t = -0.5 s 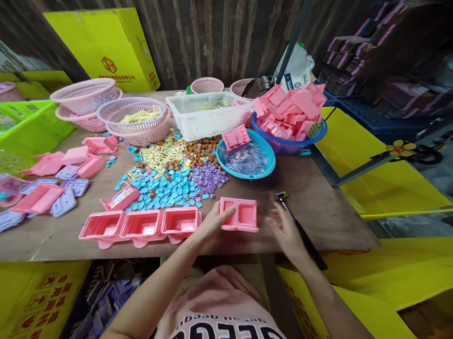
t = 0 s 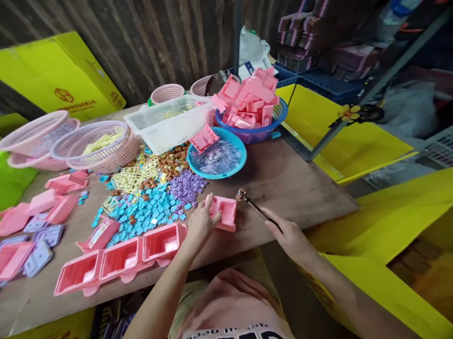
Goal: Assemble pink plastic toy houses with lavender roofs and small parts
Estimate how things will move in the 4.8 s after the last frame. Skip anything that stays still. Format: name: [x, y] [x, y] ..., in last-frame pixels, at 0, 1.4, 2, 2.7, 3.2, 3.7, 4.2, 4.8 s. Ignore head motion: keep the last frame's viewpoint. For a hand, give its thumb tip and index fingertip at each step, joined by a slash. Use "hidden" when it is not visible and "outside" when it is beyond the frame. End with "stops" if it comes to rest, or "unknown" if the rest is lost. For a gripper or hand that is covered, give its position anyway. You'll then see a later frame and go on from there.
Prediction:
pink toy house shell: [222, 213] [221, 211] [223, 225] [201, 230] [221, 224] [216, 222] stops
pink toy house shell: [162, 244] [162, 244] [162, 244] [162, 244] [187, 239] [189, 234] stops
pink toy house shell: [121, 261] [121, 261] [121, 261] [133, 256] [154, 252] [151, 251] stops
pink toy house shell: [79, 274] [79, 274] [79, 274] [85, 272] [115, 268] [119, 266] [129, 259] [129, 259]
small black-handled hammer: [260, 212] [277, 197] [266, 182] stops
left hand: [218, 213]/[212, 196] [208, 207]/[201, 194] [220, 235]/[199, 213] [120, 261]/[120, 245] [138, 256]/[133, 241] [121, 265]/[113, 252] [105, 272]/[92, 261] [140, 215]/[142, 198]
right hand: [268, 220]/[258, 209] [283, 207]/[277, 191] [231, 230]/[233, 198] [213, 237]/[207, 210] [229, 230]/[226, 203] [206, 197]/[205, 184] [189, 204]/[185, 196] [185, 193]/[179, 184]

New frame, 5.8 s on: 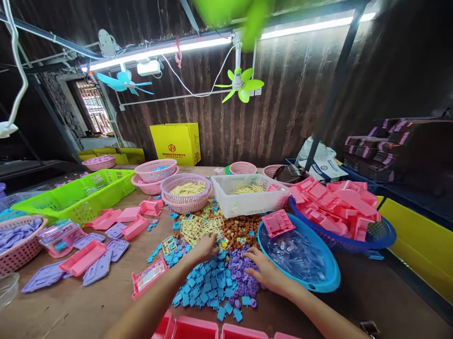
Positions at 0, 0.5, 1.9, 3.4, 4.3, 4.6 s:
bunch of yellow plastic frames: hidden hidden [248, 180] [235, 246] [226, 237] [222, 240]
left hand: [217, 250]/[219, 237] [233, 204]/[236, 201] [238, 212]/[239, 214] [194, 243]/[195, 245] [188, 255]/[187, 229] [186, 250]/[187, 236]
right hand: [249, 271]/[240, 256] [262, 200]/[259, 185] [250, 182]/[250, 180] [214, 241]/[207, 221] [234, 243]/[227, 236] [219, 233]/[216, 227]

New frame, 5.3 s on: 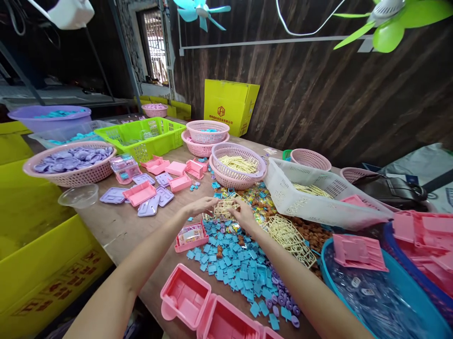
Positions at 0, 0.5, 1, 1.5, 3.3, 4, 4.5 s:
round lavender basket of yellow frames: [238, 162] [238, 162] [238, 162] [238, 162] [238, 233] hidden hidden
left hand: [221, 200]/[224, 208] [212, 204]/[211, 201] [214, 201]/[212, 200] [242, 224]/[231, 221] [187, 232]/[193, 220] unknown
right hand: [227, 207]/[230, 206] [252, 232]/[253, 225] [260, 249]/[263, 251] [256, 231]/[256, 240] [217, 212]/[195, 199] [255, 194]/[252, 190] [245, 263]/[239, 236]

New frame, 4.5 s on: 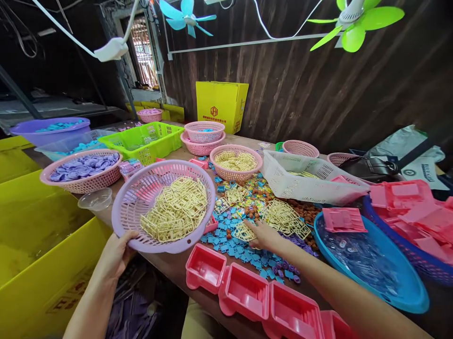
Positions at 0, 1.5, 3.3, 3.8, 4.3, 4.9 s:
round lavender basket of yellow frames: hidden [198, 200] hidden hidden [148, 186] [232, 141]
small bunch of yellow accessory frames: hidden hidden hidden hidden [251, 145] [230, 194]
right hand: [252, 241]/[244, 221] [184, 206]/[183, 206] [239, 162]/[242, 155] unknown

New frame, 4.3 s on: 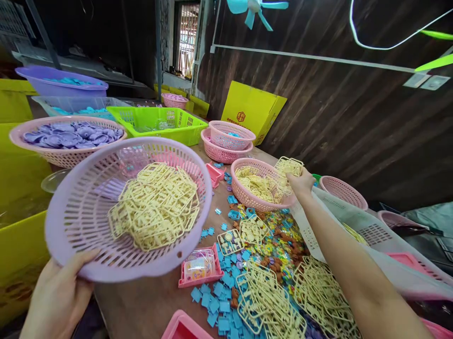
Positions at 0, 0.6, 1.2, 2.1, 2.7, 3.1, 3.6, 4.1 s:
round lavender basket of yellow frames: [131, 207] [270, 159] [268, 182] stops
small bunch of yellow accessory frames: [289, 170] [247, 229] [256, 238] stops
stack of yellow part frames: hidden hidden hidden hidden hidden [301, 298] [305, 318] outside
left hand: [100, 249]/[96, 228] [258, 156]/[255, 157] [248, 197]/[246, 188] [251, 229]/[249, 227] [267, 279]/[264, 269] [279, 282]/[268, 277] [273, 295]/[272, 289] [324, 324]/[307, 337]
right hand: [288, 174]/[290, 169] [256, 234]/[247, 222] [329, 279]/[318, 265] [313, 292]/[325, 272] [336, 288]/[335, 268] [334, 311]/[320, 295] [338, 338]/[321, 318] outside

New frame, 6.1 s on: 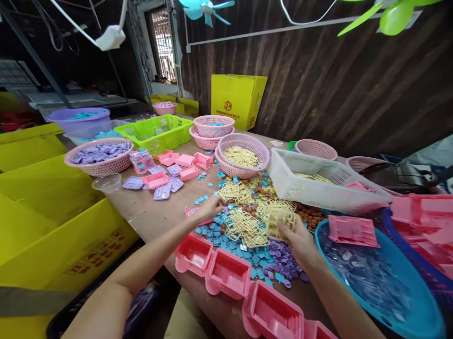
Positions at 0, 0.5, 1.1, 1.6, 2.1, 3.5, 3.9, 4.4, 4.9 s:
stack of yellow part frames: [280, 223] outside outside outside outside [321, 337] outside stops
left hand: [225, 209]/[225, 207] [199, 216]/[199, 212] [202, 210]/[200, 210] [201, 209]/[201, 211] [238, 232]/[236, 233] outside/[332, 307] [248, 228]/[254, 222] [251, 219]/[252, 218] [260, 207]/[255, 209]
right hand: [276, 220]/[278, 209] outside/[291, 325] outside/[292, 320] outside/[294, 312] outside outside/[319, 317] [313, 258]/[306, 249] [276, 209]/[277, 202] unknown

